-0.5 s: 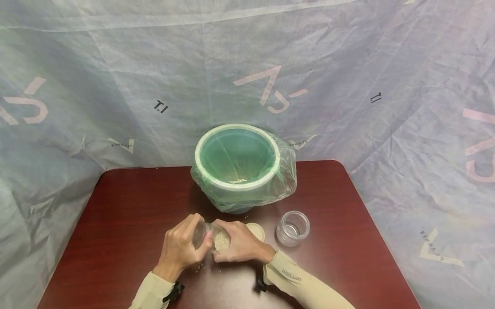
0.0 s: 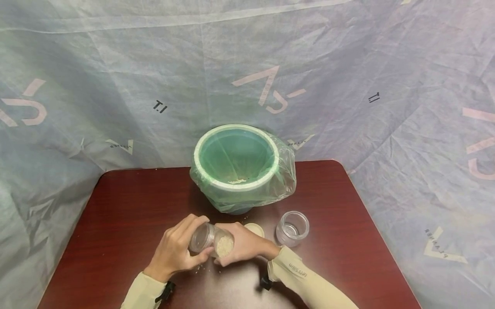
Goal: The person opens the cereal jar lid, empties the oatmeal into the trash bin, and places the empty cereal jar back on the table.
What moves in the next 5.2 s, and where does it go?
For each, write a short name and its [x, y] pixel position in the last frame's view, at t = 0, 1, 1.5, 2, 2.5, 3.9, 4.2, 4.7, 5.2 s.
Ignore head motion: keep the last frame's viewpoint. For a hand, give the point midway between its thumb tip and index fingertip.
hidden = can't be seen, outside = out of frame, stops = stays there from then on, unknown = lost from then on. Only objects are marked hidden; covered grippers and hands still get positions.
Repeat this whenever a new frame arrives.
clear plastic oatmeal jar: [219, 243] [218, 253] [218, 253] [217, 253] [216, 248] [214, 237] [215, 236] [219, 239] [219, 250]
clear round jar lid: [202, 238] [201, 249] [202, 250] [201, 250] [199, 245] [198, 233] [198, 233] [200, 234] [201, 247]
left hand: [210, 233] [208, 245] [207, 246] [207, 246] [204, 239] [201, 228] [202, 228] [208, 230] [211, 243]
right hand: [215, 254] [210, 263] [211, 264] [210, 265] [212, 257] [210, 242] [211, 242] [215, 251] [215, 264]

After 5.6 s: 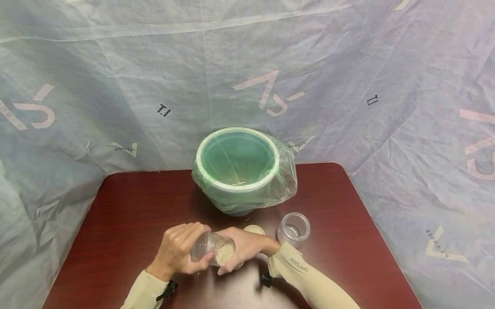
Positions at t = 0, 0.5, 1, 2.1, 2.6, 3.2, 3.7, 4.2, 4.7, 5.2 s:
clear plastic oatmeal jar: [220, 251] [218, 249] [216, 242] [219, 253] [219, 255] [217, 248] [216, 240] [217, 238] stops
clear round jar lid: [202, 246] [201, 245] [199, 237] [201, 249] [200, 251] [199, 242] [197, 235] [196, 232] [196, 231] [201, 229]
left hand: [210, 242] [207, 240] [204, 232] [210, 246] [207, 248] [205, 238] [202, 232] [201, 230] [199, 229] [203, 225]
right hand: [215, 264] [211, 260] [212, 251] [216, 268] [215, 270] [211, 261] [211, 249] [212, 243] stops

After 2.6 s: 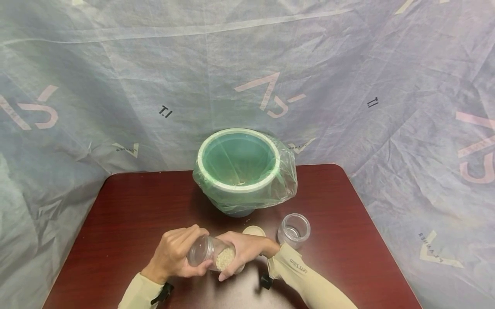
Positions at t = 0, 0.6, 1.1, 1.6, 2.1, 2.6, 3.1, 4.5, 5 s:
clear plastic oatmeal jar: [220, 256] [218, 248] [217, 241] [217, 238] [217, 236] [220, 235] [219, 248] [218, 243] [221, 242]
clear round jar lid: [201, 251] [200, 242] [198, 235] [197, 233] [197, 231] [202, 230] [202, 244] [192, 235] [187, 231]
left hand: [208, 248] [206, 239] [203, 232] [202, 231] [200, 229] [204, 226] [209, 241] [198, 231] [192, 225]
right hand: [216, 270] [212, 261] [212, 250] [213, 243] [214, 240] [215, 242] [213, 260] [214, 252] [219, 252]

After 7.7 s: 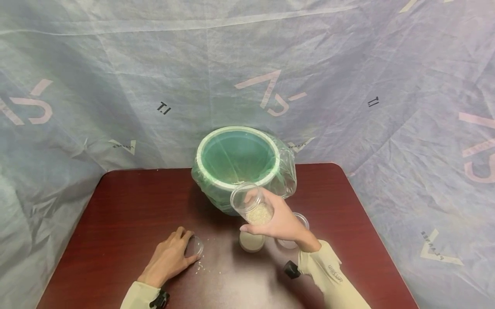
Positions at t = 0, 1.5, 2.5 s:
clear plastic oatmeal jar: [253, 206] [268, 183] [268, 174]
left hand: [196, 246] [196, 176] [205, 171]
right hand: [243, 217] [262, 191] [261, 181]

